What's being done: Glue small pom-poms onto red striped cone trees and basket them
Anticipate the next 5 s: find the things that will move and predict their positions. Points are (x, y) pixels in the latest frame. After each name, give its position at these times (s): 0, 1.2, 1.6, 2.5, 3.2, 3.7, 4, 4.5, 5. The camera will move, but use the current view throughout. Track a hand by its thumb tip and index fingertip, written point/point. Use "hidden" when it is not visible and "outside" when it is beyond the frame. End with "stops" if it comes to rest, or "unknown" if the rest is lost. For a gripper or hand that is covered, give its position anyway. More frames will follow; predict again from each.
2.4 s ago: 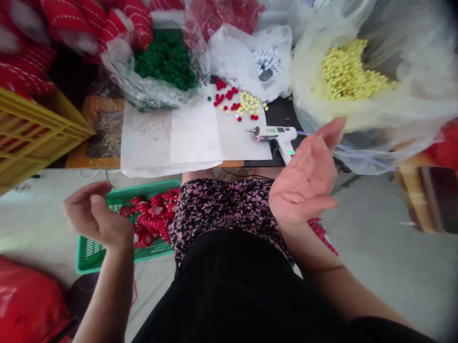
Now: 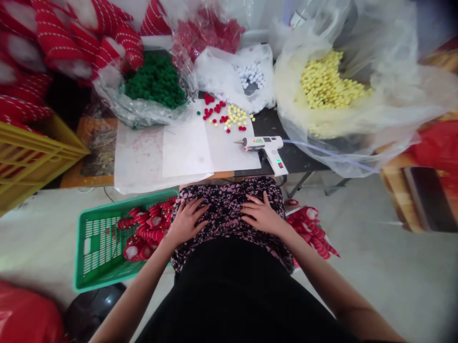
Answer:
white hot glue gun: (267, 147) (267, 147) (267, 147) (261, 146) (271, 128) (271, 99) (308, 63) (288, 100) (281, 111)
red striped cone tree: (66, 46) (66, 46) (66, 46) (48, 42) (139, 72) (201, 109) (208, 120) (210, 123) (211, 123)
left hand: (205, 219)/(208, 208) (185, 209)/(191, 207) (86, 107)/(90, 103) (72, 48)/(32, 44) (91, 19)/(135, 39) (188, 89)/(191, 88) (202, 96)/(204, 98) (206, 98)/(208, 103) (206, 94)/(208, 101)
right hand: (245, 214)/(241, 213) (233, 214)/(229, 218) (230, 157)/(219, 161) (260, 155)/(269, 153) (264, 142)/(268, 138) (259, 107)/(256, 117) (297, 67)/(282, 71) (275, 108)/(267, 117) (266, 117)/(261, 126)

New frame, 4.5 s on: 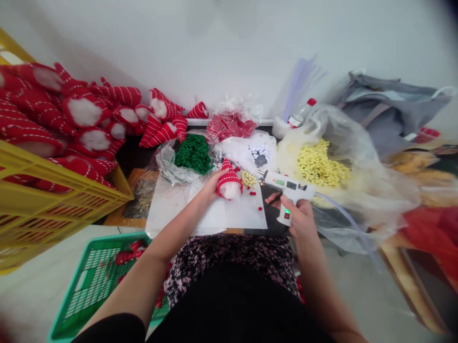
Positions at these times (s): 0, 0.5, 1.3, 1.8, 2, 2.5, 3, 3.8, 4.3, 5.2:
white hot glue gun: (290, 189) (285, 194) (267, 205) (267, 206) (267, 206) (268, 202) (265, 199) (273, 197) (271, 197) (256, 208)
left hand: (230, 169)/(230, 171) (231, 168)/(231, 171) (235, 172)/(235, 167) (235, 172)/(235, 167) (235, 172)/(234, 166) (231, 167)/(233, 166) (233, 169)/(234, 167) (229, 166)/(233, 165) (229, 166)/(234, 166) (237, 175)/(236, 171)
right hand: (280, 195)/(275, 196) (274, 200)/(271, 201) (259, 211)/(260, 222) (258, 211)/(263, 224) (258, 213)/(261, 218) (260, 207)/(259, 210) (257, 205)/(257, 208) (263, 200)/(261, 211) (261, 201)/(262, 214) (248, 212)/(251, 218)

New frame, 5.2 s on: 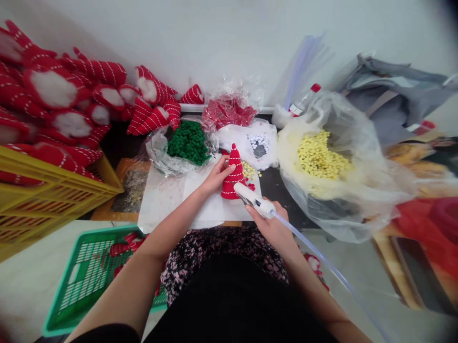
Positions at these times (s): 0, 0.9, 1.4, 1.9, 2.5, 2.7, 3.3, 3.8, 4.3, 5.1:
white hot glue gun: (256, 201) (264, 198) (261, 196) (266, 193) (272, 190) (272, 190) (271, 189) (270, 187) (274, 185) (276, 186)

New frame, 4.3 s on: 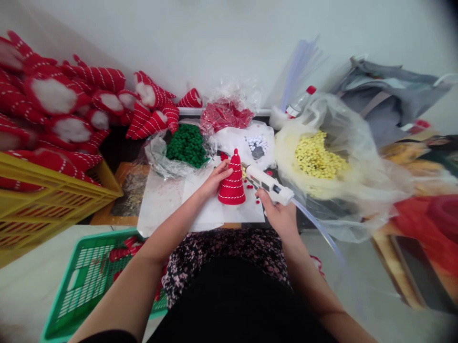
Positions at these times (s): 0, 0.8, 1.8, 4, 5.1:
white hot glue gun: (272, 187) (274, 187) (269, 198) (297, 205) (293, 191)
red striped cone tree: (233, 182) (232, 181) (223, 172) stops
left hand: (233, 170)/(235, 165) (232, 169)/(232, 163) (220, 158)/(219, 156) (290, 193)/(300, 190) (260, 178)/(253, 176)
right hand: (258, 191)/(256, 191) (262, 192)/(261, 194) (268, 200)/(276, 211) unknown

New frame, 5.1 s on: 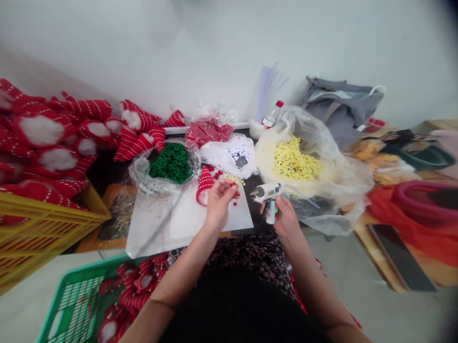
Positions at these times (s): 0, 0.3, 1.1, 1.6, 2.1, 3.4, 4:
white hot glue gun: (269, 194) (254, 202) (246, 203) stops
small white pom-pom: hidden hidden (242, 181) (249, 184) (238, 183) (232, 179) (222, 185)
left hand: (239, 186)/(234, 185) (227, 181)/(231, 180) (239, 182)/(240, 182) (224, 170)/(232, 165) (195, 170)/(198, 175) (216, 166)/(215, 170) (210, 170)/(211, 170)
right hand: (274, 196)/(267, 202) (257, 206)/(262, 213) (243, 183)/(242, 179) (249, 186)/(249, 181) (235, 187)/(233, 182) (232, 182)/(227, 178) (224, 188)/(221, 186)

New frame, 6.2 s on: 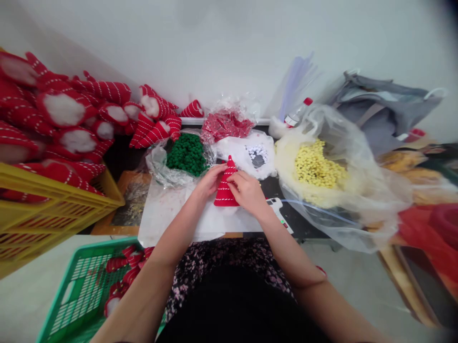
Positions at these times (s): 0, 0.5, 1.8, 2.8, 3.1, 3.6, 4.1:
small yellow pom-pom: hidden hidden hidden (244, 178) (237, 182) stops
right hand: (230, 182)/(224, 183) (227, 183)/(222, 186) (231, 188)/(226, 190) (245, 180)/(244, 178) (236, 185)/(237, 182) (235, 183)/(232, 181) (244, 178)/(242, 173)

